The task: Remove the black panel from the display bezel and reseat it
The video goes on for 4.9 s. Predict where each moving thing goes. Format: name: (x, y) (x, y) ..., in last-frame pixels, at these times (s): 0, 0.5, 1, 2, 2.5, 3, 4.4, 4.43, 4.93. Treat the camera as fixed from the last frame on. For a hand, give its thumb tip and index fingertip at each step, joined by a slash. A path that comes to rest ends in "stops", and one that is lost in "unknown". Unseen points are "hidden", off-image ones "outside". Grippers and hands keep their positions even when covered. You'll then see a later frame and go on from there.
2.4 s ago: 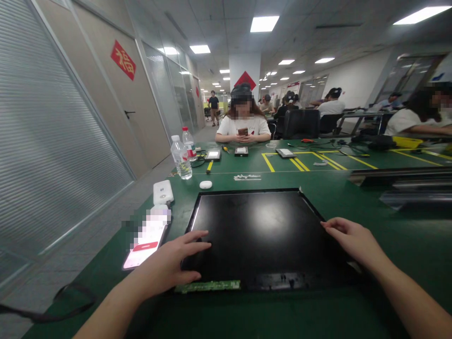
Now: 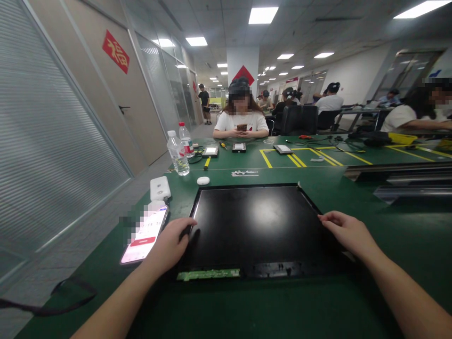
thin black display panel: (256, 222) (256, 222) (255, 219) (254, 220) (254, 219) (253, 218) (252, 218) (251, 217) (253, 212)
left hand: (186, 236)/(197, 226) (187, 231)/(191, 225) (185, 221)/(189, 214) (195, 222)/(190, 214) (199, 225)/(191, 211) (194, 223)/(194, 210) (195, 226)/(195, 204) stops
right hand: (323, 219)/(320, 223) (322, 219)/(320, 223) (323, 219)/(321, 222) (323, 219)/(321, 221) (323, 219)/(321, 221) (324, 219)/(321, 222) (323, 219)/(321, 220) (323, 218)/(321, 220) (326, 213)/(323, 212)

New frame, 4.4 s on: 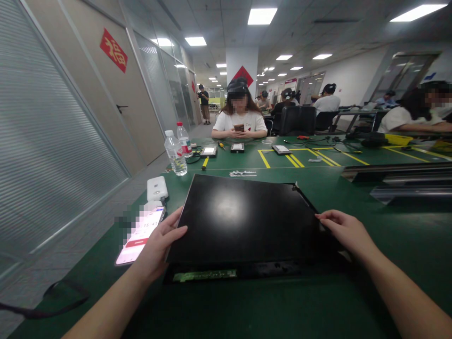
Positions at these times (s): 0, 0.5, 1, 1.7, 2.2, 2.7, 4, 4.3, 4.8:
thin black display panel: (249, 218) (250, 212) (259, 208) (298, 200) (327, 198) (365, 194) hidden (350, 195) (350, 194)
left hand: (191, 226)/(192, 204) (191, 228)/(191, 201) (186, 224)/(190, 201) (186, 219)/(193, 211) (199, 245)/(212, 233) stops
right hand: (320, 218)/(318, 220) (323, 213)/(321, 211) (332, 210)/(324, 204) (361, 216)/(366, 210) unknown

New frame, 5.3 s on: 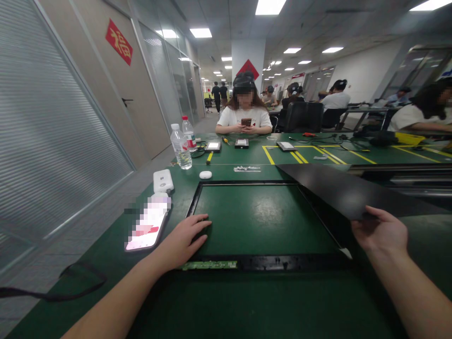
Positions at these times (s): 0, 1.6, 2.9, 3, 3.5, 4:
thin black display panel: (350, 189) (239, 210) (245, 210) (246, 210) (249, 210) (251, 210)
left hand: (204, 235)/(214, 225) (165, 205)/(169, 198) (182, 206)/(188, 201) (184, 207)/(189, 203) (191, 208)/(197, 203) (194, 210)/(199, 205)
right hand: (361, 210)/(374, 208) (314, 220)/(312, 214) (326, 211)/(324, 207) (326, 211)/(324, 207) (328, 210)/(326, 211) (324, 214)/(323, 218)

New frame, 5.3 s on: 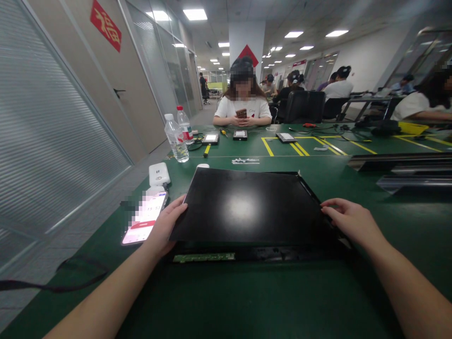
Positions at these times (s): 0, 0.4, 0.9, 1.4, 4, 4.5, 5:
left hand: (192, 204)/(195, 195) (195, 206)/(196, 195) (195, 206)/(197, 195) (195, 206)/(195, 194) (194, 211)/(192, 200) (197, 247)/(208, 221) (197, 248)/(208, 227)

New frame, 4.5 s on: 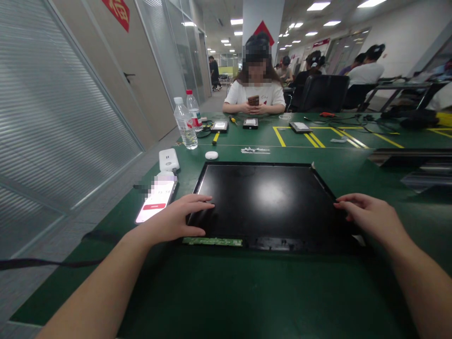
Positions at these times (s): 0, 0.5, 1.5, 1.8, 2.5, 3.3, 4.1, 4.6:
left hand: (204, 231)/(215, 207) (204, 232)/(216, 213) (196, 204)/(200, 196) (194, 204)/(200, 197) (192, 205)/(199, 196) (193, 201)/(194, 196) (195, 195)/(197, 186) (201, 195)/(195, 182)

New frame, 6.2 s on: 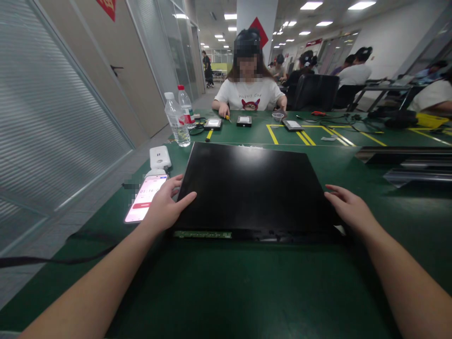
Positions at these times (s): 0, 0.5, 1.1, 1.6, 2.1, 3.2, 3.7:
thin black display panel: (253, 186) (264, 180) (322, 173) (373, 174) hidden (354, 176) (354, 177)
left hand: (197, 192)/(190, 185) (192, 186)/(186, 178) (195, 194)/(195, 184) (200, 205)/(201, 193) (201, 207)/(202, 195) (201, 207)/(203, 198) (203, 208)/(206, 199)
right hand: (323, 193)/(322, 190) (351, 181)/(339, 178) (374, 190)/(374, 182) (377, 189)/(394, 193) unknown

